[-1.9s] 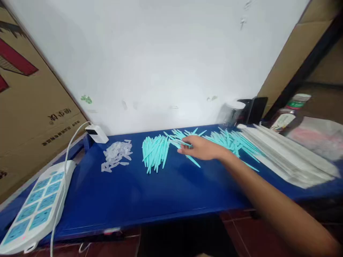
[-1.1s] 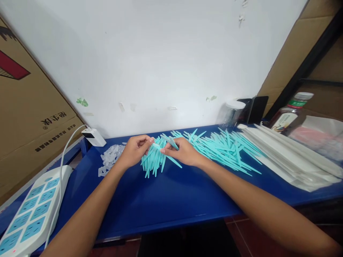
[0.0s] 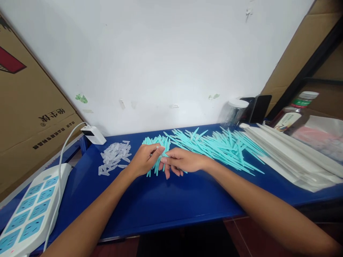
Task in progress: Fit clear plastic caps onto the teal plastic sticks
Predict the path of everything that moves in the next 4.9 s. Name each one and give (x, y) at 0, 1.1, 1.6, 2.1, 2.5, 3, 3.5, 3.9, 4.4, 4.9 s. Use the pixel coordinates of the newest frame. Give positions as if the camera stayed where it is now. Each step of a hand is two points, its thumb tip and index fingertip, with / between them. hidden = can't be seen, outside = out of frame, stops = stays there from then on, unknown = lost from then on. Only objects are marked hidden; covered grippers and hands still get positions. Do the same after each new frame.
teal plastic stick: (165, 154) (167, 154) (158, 149) (170, 138) (166, 146) hidden hidden hidden hidden hidden
bunch of teal plastic sticks: hidden hidden hidden hidden hidden hidden hidden (180, 138) (185, 136) (168, 133)
left hand: (163, 147)/(155, 159) (121, 125)/(114, 138) (129, 143)/(121, 144) (153, 154)/(147, 157) (152, 155)/(142, 158) (154, 155)/(140, 159) (158, 158)/(141, 162) (160, 153)/(143, 158) (157, 143)/(146, 152) (147, 136)/(144, 125)
right hand: (159, 159)/(161, 171) (163, 147)/(173, 157) (162, 148)/(163, 143) (173, 140)/(170, 137) (165, 145)/(165, 150) (165, 150)/(168, 148) (172, 144)/(175, 142) (181, 143)/(187, 139) (189, 145)/(193, 143) (179, 144)/(179, 146)

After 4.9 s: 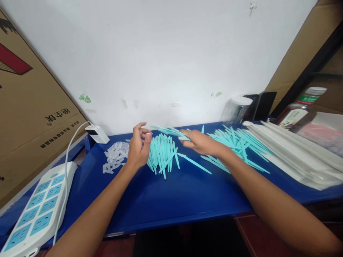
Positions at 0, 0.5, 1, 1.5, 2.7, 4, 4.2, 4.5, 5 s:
bunch of teal plastic sticks: (170, 132) (170, 143) (171, 142) (173, 143) (174, 141) (187, 130) (184, 132) (173, 145) (174, 157)
left hand: (150, 134)/(147, 124) (161, 141)/(153, 152) (163, 142)/(154, 151) (164, 142)/(157, 153) (160, 139)/(161, 134) (149, 147)/(163, 148) (148, 148)/(168, 145) (164, 143)/(165, 138) (178, 156)/(173, 160)
right hand: (182, 143)/(182, 144) (172, 146)/(175, 154) (175, 143)/(179, 151) (179, 144)/(184, 152) (181, 142)/(195, 150) (184, 131)/(184, 136) (182, 133)/(183, 138) (172, 154)/(176, 159) (170, 178)/(164, 166)

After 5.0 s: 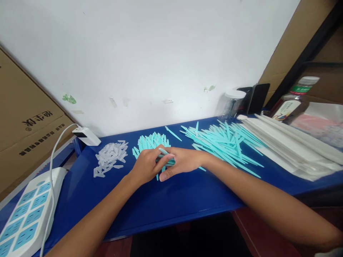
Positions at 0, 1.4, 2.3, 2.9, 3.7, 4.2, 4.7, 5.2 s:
bunch of teal plastic sticks: (166, 156) (155, 153) (165, 131) (165, 137) (171, 130) (165, 133) (150, 139) (142, 145)
left hand: (170, 155)/(165, 159) (145, 137)/(139, 153) (124, 123)/(120, 143) (145, 132)/(140, 149) unknown
right hand: (161, 180)/(155, 167) (157, 154)/(170, 165) (171, 135)/(187, 144) (171, 138)/(186, 148) (176, 129)/(187, 144) (169, 136)/(180, 148) (161, 146)/(169, 160) (169, 136)/(174, 151)

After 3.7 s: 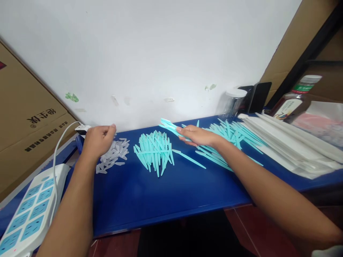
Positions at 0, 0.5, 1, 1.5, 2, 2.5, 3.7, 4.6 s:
bunch of teal plastic sticks: (171, 128) (166, 130) (152, 136) (143, 142) hidden hidden hidden hidden
teal plastic stick: hidden hidden hidden hidden hidden (137, 155) (135, 152) (130, 150)
right hand: (177, 127)/(187, 141) (170, 134)/(180, 146) (162, 143)/(169, 157) (170, 133)/(175, 148) (166, 142)/(173, 149) (164, 154)/(171, 156) (181, 156)/(192, 154) (179, 146)/(185, 150)

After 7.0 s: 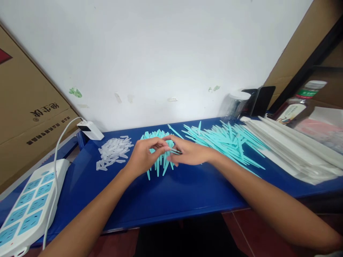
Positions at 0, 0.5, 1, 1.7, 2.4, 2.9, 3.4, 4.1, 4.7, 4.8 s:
teal plastic stick: (171, 150) (161, 138) hidden hidden hidden hidden hidden hidden hidden hidden
bunch of teal plastic sticks: hidden hidden hidden hidden (193, 131) (191, 128) (181, 120) (176, 130) (164, 131) (162, 132)
left hand: (169, 146)/(168, 148) (147, 133)/(147, 134) (115, 135)/(107, 140) (123, 130)/(118, 133) (142, 134)/(140, 136) (146, 137)/(144, 139) (150, 133)/(149, 128) (141, 128)/(143, 127) (174, 149)/(172, 153) (163, 140)/(163, 142)
right hand: (170, 159)/(161, 146) (174, 139)/(177, 149) (173, 137)/(178, 145) (185, 135)/(187, 137) (191, 134)/(198, 128) (196, 134)/(198, 135) (185, 126)/(188, 130) (180, 133)/(186, 136) (165, 136)/(171, 145) (164, 140)/(171, 147)

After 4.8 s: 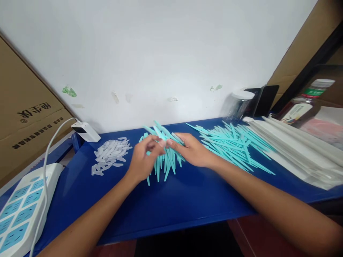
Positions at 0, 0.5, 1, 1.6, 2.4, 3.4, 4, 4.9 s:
bunch of teal plastic sticks: (163, 135) (164, 150) (162, 151) (172, 128) hidden (139, 147) (136, 158) (135, 158)
teal plastic stick: hidden hidden hidden (186, 127) (181, 133) (183, 136) (186, 132) (190, 135)
left hand: (165, 143)/(164, 146) (155, 139)/(149, 151) (150, 134)/(138, 153) (157, 136)/(159, 142) unknown
right hand: (166, 144)/(173, 151) (161, 160)/(176, 164) (162, 154)/(178, 162) (175, 128)/(183, 141) (175, 133)/(176, 143) (181, 150)/(188, 150) (187, 140)/(194, 143) (191, 143)/(195, 144)

